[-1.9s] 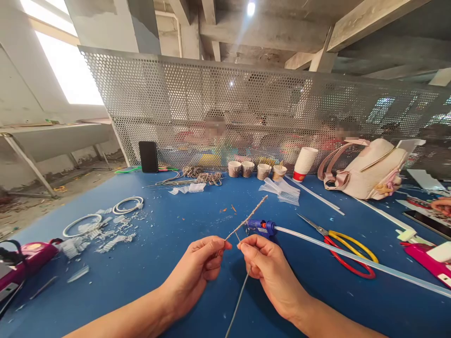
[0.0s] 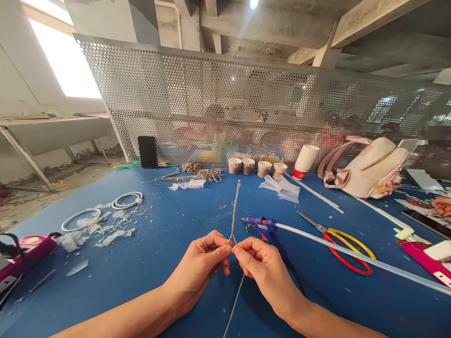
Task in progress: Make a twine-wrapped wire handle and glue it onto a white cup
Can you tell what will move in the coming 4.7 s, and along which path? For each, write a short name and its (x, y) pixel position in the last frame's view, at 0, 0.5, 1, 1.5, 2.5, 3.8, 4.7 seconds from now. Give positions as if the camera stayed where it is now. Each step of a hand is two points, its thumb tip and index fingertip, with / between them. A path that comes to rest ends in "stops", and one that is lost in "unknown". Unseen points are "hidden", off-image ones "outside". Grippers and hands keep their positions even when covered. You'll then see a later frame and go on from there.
left hand: (236, 247)/(232, 255) (231, 242)/(233, 248) (236, 245)/(232, 252) (232, 243)/(230, 249) (235, 246)/(225, 252) (229, 237)/(227, 241) (229, 236)/(225, 248)
right hand: (233, 245)/(235, 263) (234, 248)/(235, 263) (234, 248)/(235, 266) (233, 252)/(235, 268) (231, 253)/(231, 271) (234, 251)/(234, 267) (245, 235)/(239, 229)

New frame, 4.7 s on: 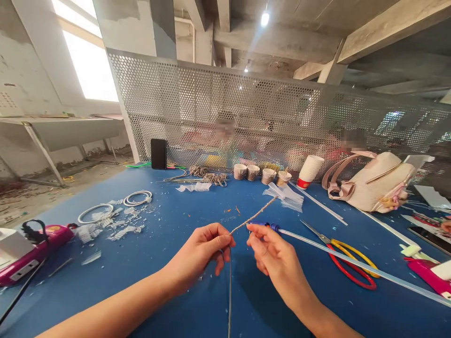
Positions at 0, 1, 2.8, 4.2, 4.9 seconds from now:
twine-wrapped wire: (235, 229) (247, 241) (208, 267) (233, 205) (233, 209)
blue hot glue gun: (271, 228) (271, 228) (271, 228) (264, 219) (263, 228)
left hand: (236, 236)/(231, 248) (245, 253)/(238, 262) (212, 244)/(204, 244) (235, 209)/(231, 215) (230, 214)/(232, 222)
right hand: (251, 237)/(245, 231) (263, 222)/(252, 235) (149, 210)/(137, 195) (260, 223)/(262, 231) (259, 230)/(259, 240)

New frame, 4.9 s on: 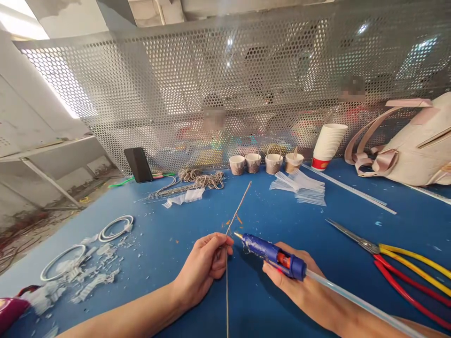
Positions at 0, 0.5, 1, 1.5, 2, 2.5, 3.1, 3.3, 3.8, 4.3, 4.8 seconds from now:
twine-wrapped wire: (230, 226) (233, 232) stops
blue hot glue gun: (275, 256) (273, 258) (274, 257) (272, 263) (273, 261) (274, 262) (276, 262) (274, 263) (278, 258) (279, 258) (275, 266)
left hand: (227, 235)/(231, 246) (230, 239)/(236, 251) (233, 247)/(235, 253) (234, 249)/(233, 254) (236, 248)/(234, 254) (237, 242)/(235, 252) (237, 242)/(235, 251) (237, 241)/(237, 251) (236, 243)/(236, 253) (234, 245)/(237, 253) (233, 247)/(235, 255)
right hand: (269, 260)/(271, 273) (265, 262)/(270, 276) (266, 265)/(275, 278) (265, 268)/(273, 282) (266, 269)/(271, 279) (268, 268)/(271, 276) (268, 267)/(272, 275) (267, 267)/(273, 277) (269, 264)/(276, 275) (269, 265)/(276, 275) (267, 268)/(278, 283)

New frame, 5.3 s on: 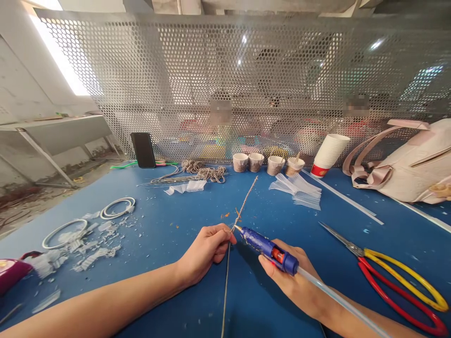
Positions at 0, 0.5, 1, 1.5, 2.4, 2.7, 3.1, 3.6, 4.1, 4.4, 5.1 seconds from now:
twine-wrapped wire: (235, 223) (235, 221) (231, 220) (225, 235) (238, 260) (239, 257) (238, 263) (239, 259) stops
blue hot glue gun: (271, 251) (272, 248) (285, 229) (276, 229) (280, 233) stops
left hand: (230, 235)/(231, 243) (230, 236)/(232, 243) (228, 233)/(227, 242) (220, 257)/(221, 268) (224, 287)/(228, 305) (225, 280)/(230, 293) (234, 283)/(235, 282) (229, 279)/(230, 285) (225, 281)/(229, 300) (226, 274)/(227, 287) (231, 277)/(226, 286)
right hand: (261, 256)/(269, 270) (262, 252)/(270, 267) (274, 233)/(273, 248) (272, 244)/(274, 237) (239, 281)/(238, 289) (248, 279)/(250, 280) (247, 279)/(250, 279) (245, 275)/(251, 279) (248, 269)/(252, 269) (250, 272)/(254, 274) (248, 280)/(253, 283)

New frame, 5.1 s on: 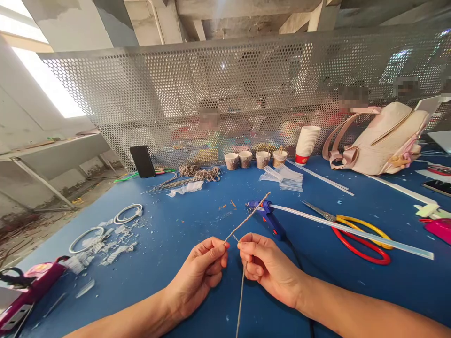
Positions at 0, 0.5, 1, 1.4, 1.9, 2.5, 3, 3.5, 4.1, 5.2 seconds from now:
left hand: (228, 244)/(226, 254) (231, 251)/(223, 256) (227, 248)/(229, 257) (233, 252)/(228, 258) (228, 249)/(227, 256) (232, 253)/(227, 259) (229, 250)/(225, 256) (228, 249)/(220, 254) (234, 251)/(226, 256) (234, 257)/(232, 263)
right hand: (240, 244)/(245, 248) (237, 250)/(242, 255) (236, 251)/(241, 257) (234, 252)/(241, 259) (233, 254)/(241, 260) (234, 253)/(242, 260) (233, 255)/(240, 263) (228, 256)/(237, 266) (245, 224)/(242, 231) (253, 215)/(265, 237)

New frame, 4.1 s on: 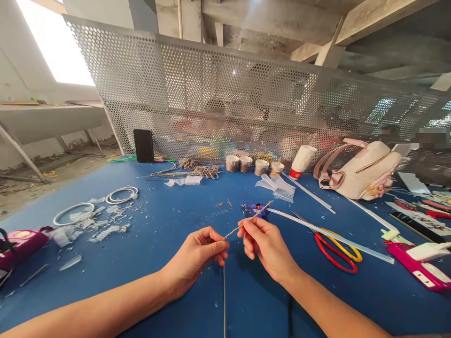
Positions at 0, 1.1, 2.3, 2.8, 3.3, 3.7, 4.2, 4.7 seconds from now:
twine-wrapped wire: (231, 233) (234, 233) (210, 213) (218, 217) stops
blue hot glue gun: (258, 211) (258, 211) (260, 222) (250, 236) (248, 241) (251, 239) stops
left hand: (232, 244)/(223, 247) (231, 248)/(227, 255) (213, 219)/(211, 224) (220, 225)/(218, 233) (221, 226)/(221, 235) stops
right hand: (246, 220)/(240, 227) (253, 214)/(260, 235) (250, 229)/(248, 238) (243, 243)/(243, 249) (242, 246)/(245, 254) (244, 244)/(248, 254) stops

